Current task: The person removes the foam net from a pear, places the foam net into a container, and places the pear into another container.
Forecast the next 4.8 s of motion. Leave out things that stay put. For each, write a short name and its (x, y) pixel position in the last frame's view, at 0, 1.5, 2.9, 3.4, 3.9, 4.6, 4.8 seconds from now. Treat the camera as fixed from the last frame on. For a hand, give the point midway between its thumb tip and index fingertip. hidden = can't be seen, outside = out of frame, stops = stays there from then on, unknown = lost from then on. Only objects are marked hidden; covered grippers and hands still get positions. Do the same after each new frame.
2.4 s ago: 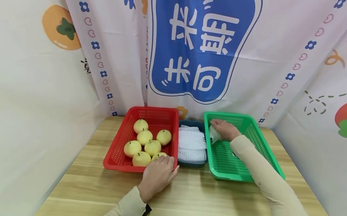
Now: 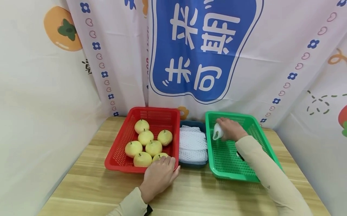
white foam net: (218, 131) (188, 195) (187, 196) (186, 195) (187, 193) stops
left hand: (171, 166) (171, 165) (171, 166) (169, 185) (167, 200) (179, 192) (179, 191)
right hand: (215, 131) (190, 195) (186, 197) stops

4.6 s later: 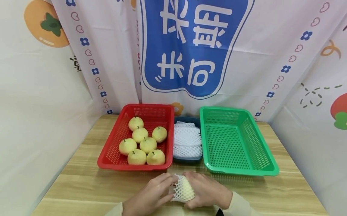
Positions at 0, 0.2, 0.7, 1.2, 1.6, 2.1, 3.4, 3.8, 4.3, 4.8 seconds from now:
white foam net: (183, 188) (183, 188) (184, 187) (188, 190) (190, 192) (189, 192) (195, 194) (205, 194) (215, 187) (198, 140)
left hand: (173, 189) (174, 188) (179, 184) (183, 186) (184, 189) (182, 192) (182, 188) stops
right hand: (179, 191) (178, 192) (176, 193) (181, 196) (182, 197) (184, 198) (199, 200) (210, 200) (222, 186) (206, 142)

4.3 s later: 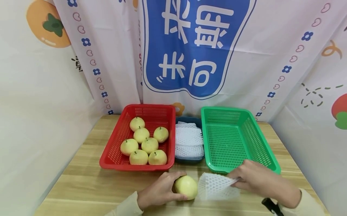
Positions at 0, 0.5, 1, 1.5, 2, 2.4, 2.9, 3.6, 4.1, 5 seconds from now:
yellow pear: (186, 188) (186, 187) (185, 187) (185, 187) (185, 187) (185, 187) (185, 187) (186, 187) (187, 189) (162, 128)
white foam net: (218, 187) (200, 140) (189, 114) (186, 123) (184, 128) (188, 125) stops
left hand: (183, 186) (183, 186) (183, 186) (183, 185) (183, 185) (182, 185) (182, 185) (183, 185) (185, 188) (158, 130)
right hand: (224, 186) (208, 142) (195, 117) (191, 122) (188, 130) (186, 126) (198, 129) (209, 172) stops

